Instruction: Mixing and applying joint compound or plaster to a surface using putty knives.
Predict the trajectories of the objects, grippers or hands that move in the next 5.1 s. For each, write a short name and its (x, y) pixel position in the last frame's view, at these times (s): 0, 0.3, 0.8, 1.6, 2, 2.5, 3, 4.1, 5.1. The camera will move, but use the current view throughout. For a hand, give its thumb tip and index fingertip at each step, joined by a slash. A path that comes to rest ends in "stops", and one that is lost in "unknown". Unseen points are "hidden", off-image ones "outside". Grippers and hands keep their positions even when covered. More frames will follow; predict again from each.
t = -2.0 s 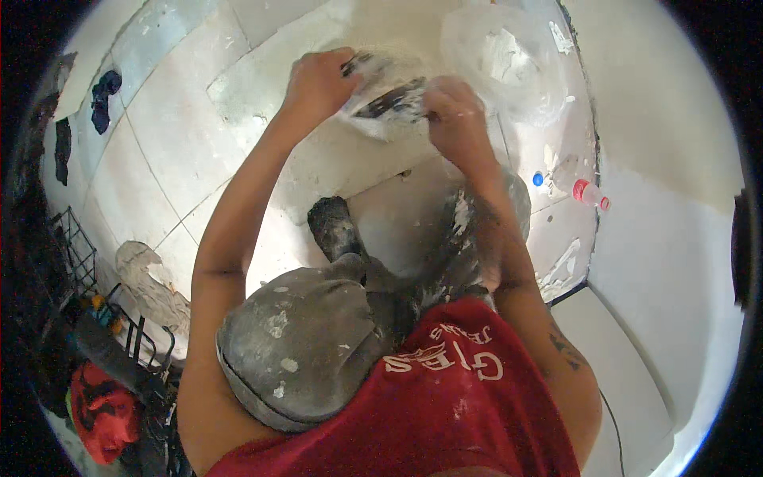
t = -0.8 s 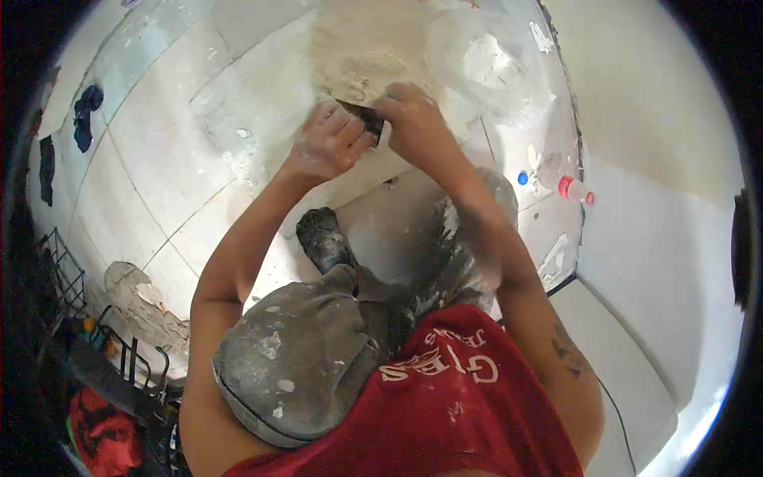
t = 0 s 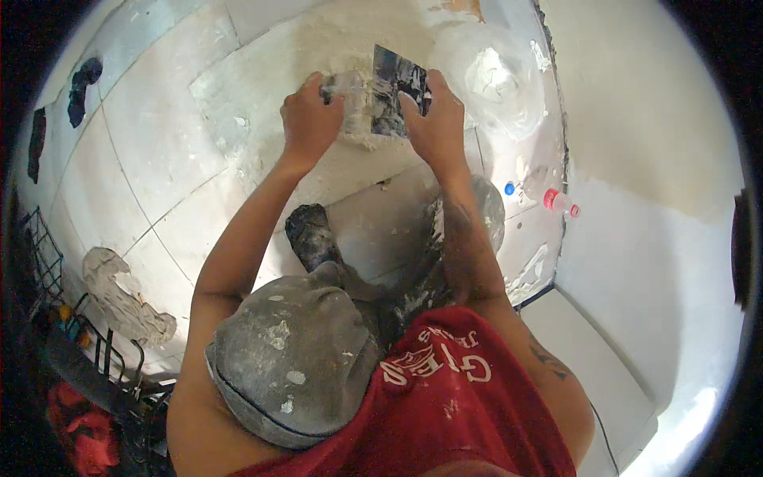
silver putty knife with dark grip: (346, 95) (336, 100) (339, 114) (339, 118) (334, 124) (335, 121) (343, 123) (369, 136) (373, 96)
dark blue wide putty knife: (398, 93) (390, 116) (394, 95) (378, 113) (375, 124) (375, 121) (381, 126) (403, 105) (405, 100)
left hand: (340, 89)/(325, 83) (326, 91)/(318, 89) (325, 103)/(323, 99) (306, 120)/(319, 113) (308, 124)/(322, 115) (311, 121)/(323, 112) (316, 120)/(325, 113) (341, 137)/(344, 140) (366, 95)/(350, 81)
right hand: (407, 96)/(423, 89) (404, 134)/(414, 117) (404, 107)/(395, 93) (412, 129)/(388, 112) (416, 142)/(388, 121) (418, 147)/(392, 127) (423, 153)/(401, 131) (423, 123)/(404, 106) (400, 103)/(421, 99)

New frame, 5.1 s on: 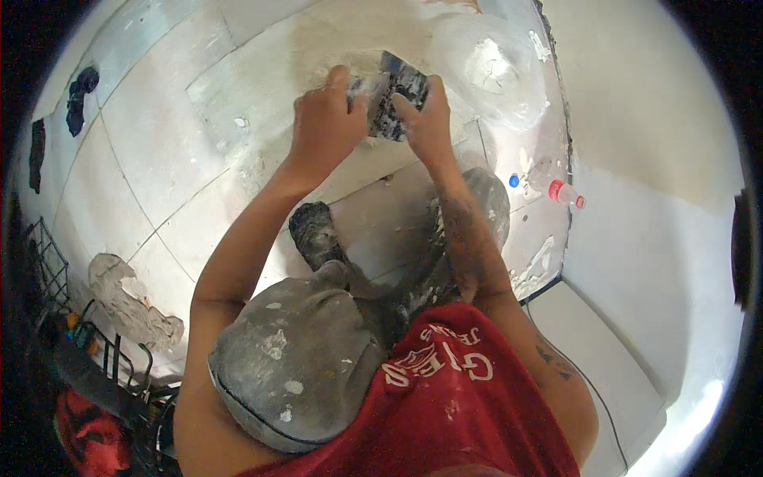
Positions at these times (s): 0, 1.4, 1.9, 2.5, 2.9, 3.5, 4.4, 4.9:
silver putty knife with dark grip: (366, 92) (339, 174) (353, 211) (349, 200) stops
dark blue wide putty knife: (399, 94) (391, 94) (391, 102) (381, 128) (382, 111) (376, 120) (371, 90) (373, 91)
left hand: (359, 91)/(342, 78) (328, 175)/(320, 176) (344, 204)/(336, 199) (341, 203)/(331, 197) (341, 202)/(330, 196) (342, 200)/(332, 193) stops
right hand: (395, 97)/(415, 92) (402, 84)/(404, 70) (406, 111)/(400, 95) (398, 137)/(387, 122) (401, 122)/(390, 110) (388, 117)/(376, 108) (388, 95)/(377, 84) (391, 93)/(383, 82)

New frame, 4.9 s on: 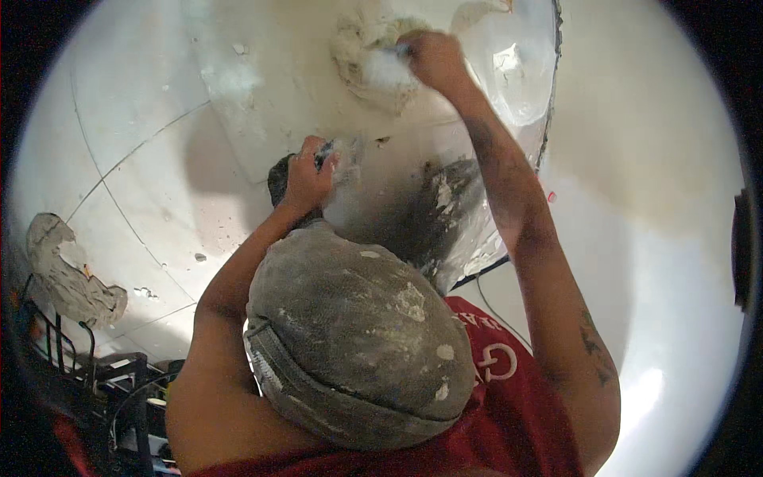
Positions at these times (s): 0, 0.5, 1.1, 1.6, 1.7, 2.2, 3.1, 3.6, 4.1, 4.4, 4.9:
dark blue wide putty knife: (393, 50) (402, 52) (409, 34) (406, 37) (408, 36) (405, 46) (380, 61) (379, 67) (377, 66) (376, 62) (373, 69)
right hand: (413, 57)/(407, 44) (404, 55)/(405, 43) (410, 38)/(413, 29) (404, 43)/(410, 33) (403, 47)/(411, 37) (408, 57)/(408, 45) (400, 66)/(386, 53) (397, 68)/(390, 60) (401, 67)/(390, 56) (404, 66)/(393, 55) (402, 75)/(390, 65)

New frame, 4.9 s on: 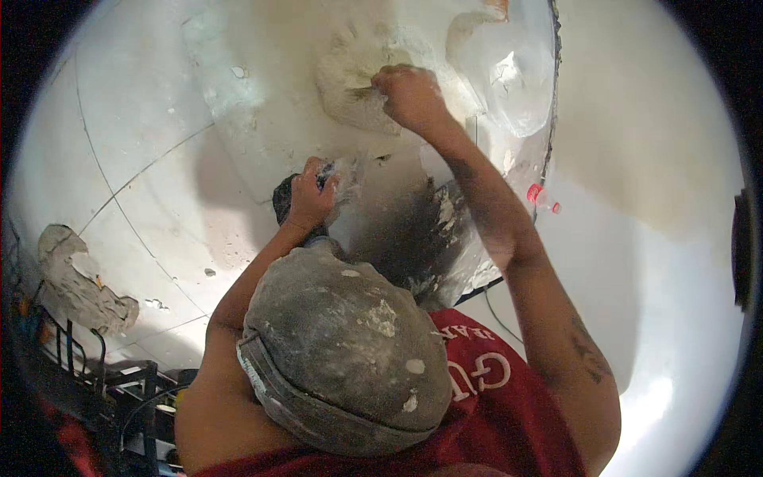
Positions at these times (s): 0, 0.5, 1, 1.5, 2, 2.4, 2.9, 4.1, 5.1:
silver putty knife with dark grip: (342, 178) (340, 175) (347, 172) (342, 172) (339, 177) (339, 175) (339, 175) (372, 75) (386, 84)
dark blue wide putty knife: (366, 88) (367, 67) (368, 100) (370, 85) (374, 72) (361, 91) (363, 103) (399, 96) (408, 87)
left hand: (334, 179)/(324, 168) (333, 175)/(322, 165) (334, 177)/(325, 165) (332, 178)/(321, 167) (332, 179)/(321, 168) (332, 177)/(320, 166) (330, 177)/(321, 165) (371, 72)/(357, 64) (383, 90)/(368, 86)
right hand: (395, 93)/(382, 83) (387, 78)/(376, 65) (385, 106)/(374, 88) (387, 95)/(378, 85) (394, 93)/(379, 82) (380, 99)/(371, 88) (384, 108)/(376, 97) (408, 112)/(407, 103) (396, 94)/(419, 85)

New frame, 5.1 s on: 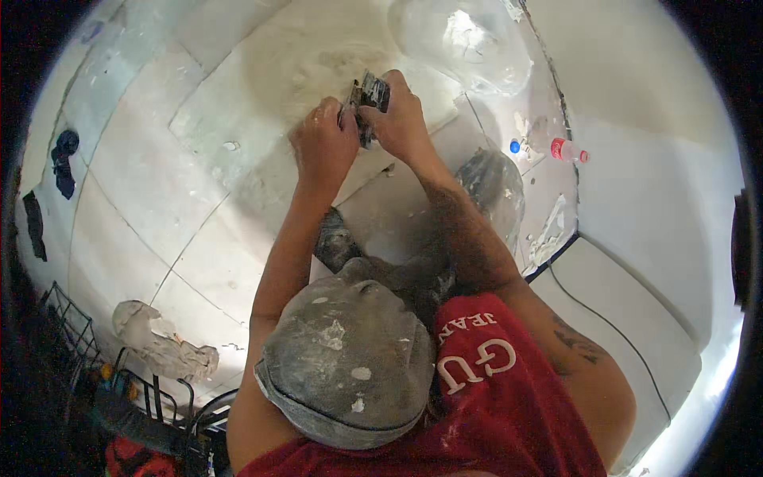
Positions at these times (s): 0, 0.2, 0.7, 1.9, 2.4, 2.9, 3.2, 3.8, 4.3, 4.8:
silver putty knife with dark grip: (351, 105) (322, 104) (334, 94) (358, 133) (293, 121) (294, 121) (267, 149) (292, 206) (338, 210) (345, 212)
dark blue wide putty knife: (373, 98) (368, 109) (367, 98) (354, 110) (386, 99) (378, 99) (365, 155) (353, 163) (335, 131) (363, 76)
left hand: (350, 111)/(337, 114) (313, 100)/(301, 103) (334, 95)/(319, 97) (353, 147)/(351, 145) (280, 118)/(269, 128) (280, 122)/(270, 136) (258, 149)/(252, 162) (279, 206)/(277, 218) (327, 212)/(323, 220) (335, 213)/(328, 218)
right hand: (365, 109)/(382, 92) (375, 111)/(392, 89) (368, 102)/(382, 84) (392, 129)/(372, 117) (402, 115)/(407, 95) (384, 117)/(378, 98) (379, 189)/(369, 178) (349, 180)/(342, 176) (355, 135)/(342, 125) (371, 70)/(365, 57)

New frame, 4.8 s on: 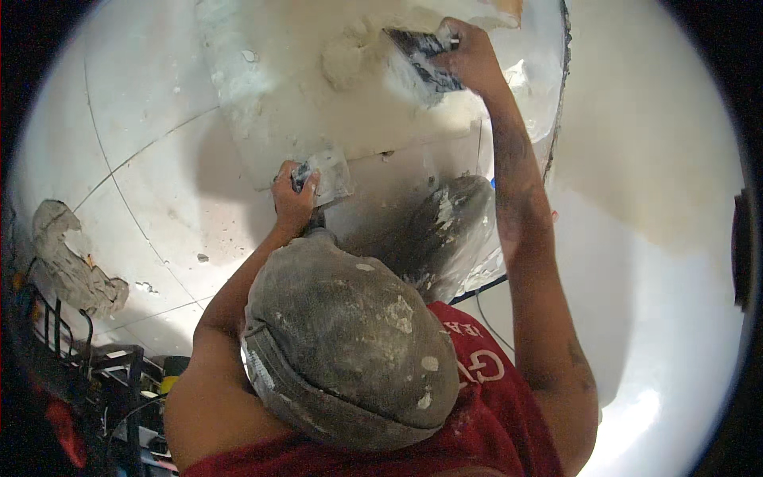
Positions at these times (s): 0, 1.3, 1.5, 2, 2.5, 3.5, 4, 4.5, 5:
silver putty knife with dark grip: (324, 176) (367, 68) (432, 98) (383, 68) (362, 77) (401, 99) (385, 69) (393, 64) (413, 103)
dark blue wide putty knife: (424, 60) (437, 111) (439, 107) (422, 85) (424, 76) (434, 93) (400, 88) (451, 85) (464, 73)
left hand: (315, 174)/(304, 176) (365, 65)/(349, 51) (414, 98)/(404, 82) (382, 74)/(356, 68) (351, 86)/(333, 78) (399, 106)/(379, 97) (389, 70)/(370, 69) (384, 76)/(365, 72) (407, 110)/(397, 111)
right hand: (436, 60)/(438, 45) (467, 131)/(468, 117) (454, 128)/(455, 114) (448, 106)/(451, 89) (446, 75)/(443, 92) (415, 122)/(415, 122) (397, 128)/(404, 121) (437, 111)/(441, 112) (431, 93)/(433, 98)

